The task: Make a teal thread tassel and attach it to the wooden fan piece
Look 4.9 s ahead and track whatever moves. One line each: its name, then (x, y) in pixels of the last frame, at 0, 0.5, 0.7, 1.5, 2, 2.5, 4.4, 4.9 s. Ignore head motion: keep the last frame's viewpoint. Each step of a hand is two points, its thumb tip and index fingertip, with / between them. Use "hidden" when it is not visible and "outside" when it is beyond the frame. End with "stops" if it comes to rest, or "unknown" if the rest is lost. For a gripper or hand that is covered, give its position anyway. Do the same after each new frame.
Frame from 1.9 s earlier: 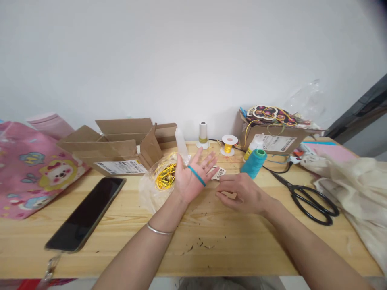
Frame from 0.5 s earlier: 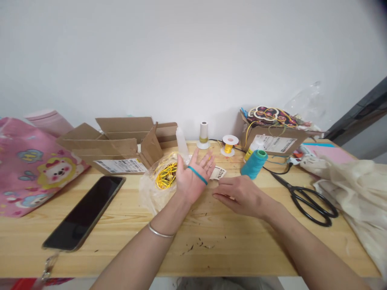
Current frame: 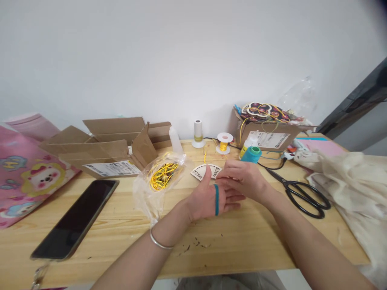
teal thread bundle: (216, 200) (198, 183) (190, 174) (196, 176) (191, 177) (182, 183) (198, 191) (186, 173)
left hand: (208, 166)/(244, 185) (178, 155)/(214, 152) (170, 152)/(194, 142) (190, 155)/(198, 143) (186, 156)/(194, 140) (184, 158)/(194, 140) (183, 157)/(218, 151) (167, 151)/(186, 139)
right hand: (219, 178)/(217, 180) (209, 190)/(205, 192) (209, 191)/(212, 194) (232, 169)/(230, 170) (251, 116)/(246, 118) outside (213, 154)/(197, 151) (210, 192)/(212, 199)

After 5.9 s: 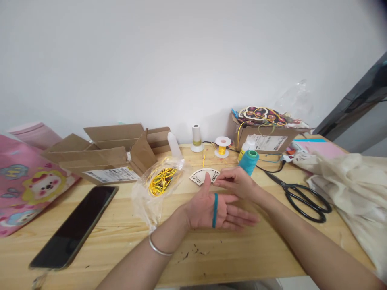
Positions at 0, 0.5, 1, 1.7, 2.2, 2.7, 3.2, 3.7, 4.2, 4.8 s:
teal thread bundle: (215, 210) (189, 180) (217, 207) (199, 194) (194, 182) (218, 212) (192, 181) (204, 190) (218, 214) (209, 205)
left hand: (208, 173)/(253, 203) (165, 159)/(191, 148) (202, 170)/(235, 178) (183, 163)/(219, 161) (176, 161)/(198, 153) (209, 173)/(249, 194) (168, 159)/(195, 148) (191, 163)/(215, 161) (229, 195)/(253, 205) (220, 186)/(242, 184)
right hand: (214, 183)/(215, 186) (208, 196)/(210, 198) (216, 190)/(215, 191) unknown

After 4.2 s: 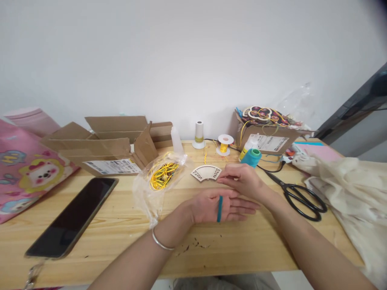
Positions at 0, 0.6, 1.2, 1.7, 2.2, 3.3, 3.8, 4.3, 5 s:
teal thread bundle: (220, 209) (213, 199) (204, 211) (193, 180) (202, 180) (209, 201) (198, 210) (191, 187) (203, 182)
left hand: (232, 191)/(255, 201) (224, 182)/(245, 181) (215, 191)/(252, 196) (182, 154)/(204, 144) (191, 155)/(213, 152) (219, 179)/(247, 187) (209, 186)/(237, 208) (192, 161)/(207, 148) (190, 156)/(215, 156)
right hand: (219, 180)/(219, 182) (266, 89)/(265, 91) (292, 73)/(279, 92) (207, 196)/(201, 199) (215, 184)/(216, 188) unknown

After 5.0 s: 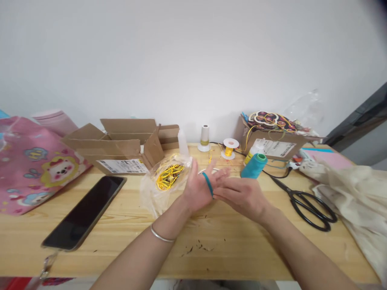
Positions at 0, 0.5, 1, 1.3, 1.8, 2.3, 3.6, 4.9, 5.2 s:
teal thread bundle: (209, 184) (225, 210) (202, 185) (196, 175) (226, 207) (202, 181) (212, 194) (217, 200) (212, 187)
left hand: (196, 159)/(221, 159) (220, 174)/(261, 206) (185, 156)/(219, 154) (177, 153)/(199, 145) (219, 173)/(260, 199) (184, 155)/(214, 148) (201, 160)/(241, 174) (229, 178)/(248, 193) (228, 175)/(237, 182)
right hand: (219, 194)/(217, 196) (221, 187)/(221, 187) (211, 190)/(211, 191) (214, 193)/(218, 198) (224, 184)/(225, 186) (213, 194)/(209, 194) unknown

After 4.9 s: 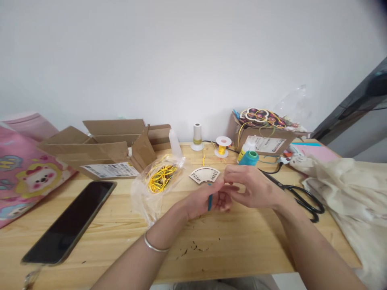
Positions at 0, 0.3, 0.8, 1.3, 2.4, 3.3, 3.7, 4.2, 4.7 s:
teal thread bundle: (210, 201) (204, 188) (199, 182) (192, 174) (206, 190) (194, 184) (200, 183) (216, 208) (188, 176)
left hand: (221, 177)/(240, 191) (219, 175)/(229, 181) (212, 169)/(215, 176) (211, 167)/(215, 174) (193, 162)/(221, 167) (171, 158)/(207, 151) (182, 159)/(208, 154) (211, 171)/(254, 209) (162, 155)/(188, 142)
right hand: (228, 188)/(221, 188) (237, 150)/(223, 152) unknown

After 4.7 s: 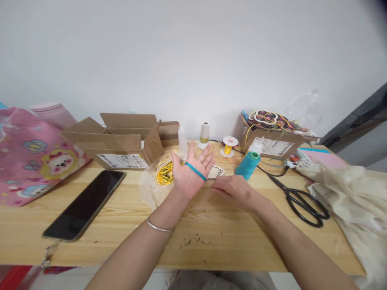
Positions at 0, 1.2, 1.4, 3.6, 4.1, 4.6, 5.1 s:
teal thread bundle: (196, 171) (209, 184) (198, 172) (194, 170) (221, 190) (214, 172) (218, 168)
left hand: (173, 149)/(197, 139) (193, 154)/(229, 157) (178, 151)/(200, 142) (174, 148)/(195, 138) (209, 158)/(248, 172) (197, 138)/(240, 138) (205, 141)/(233, 144)

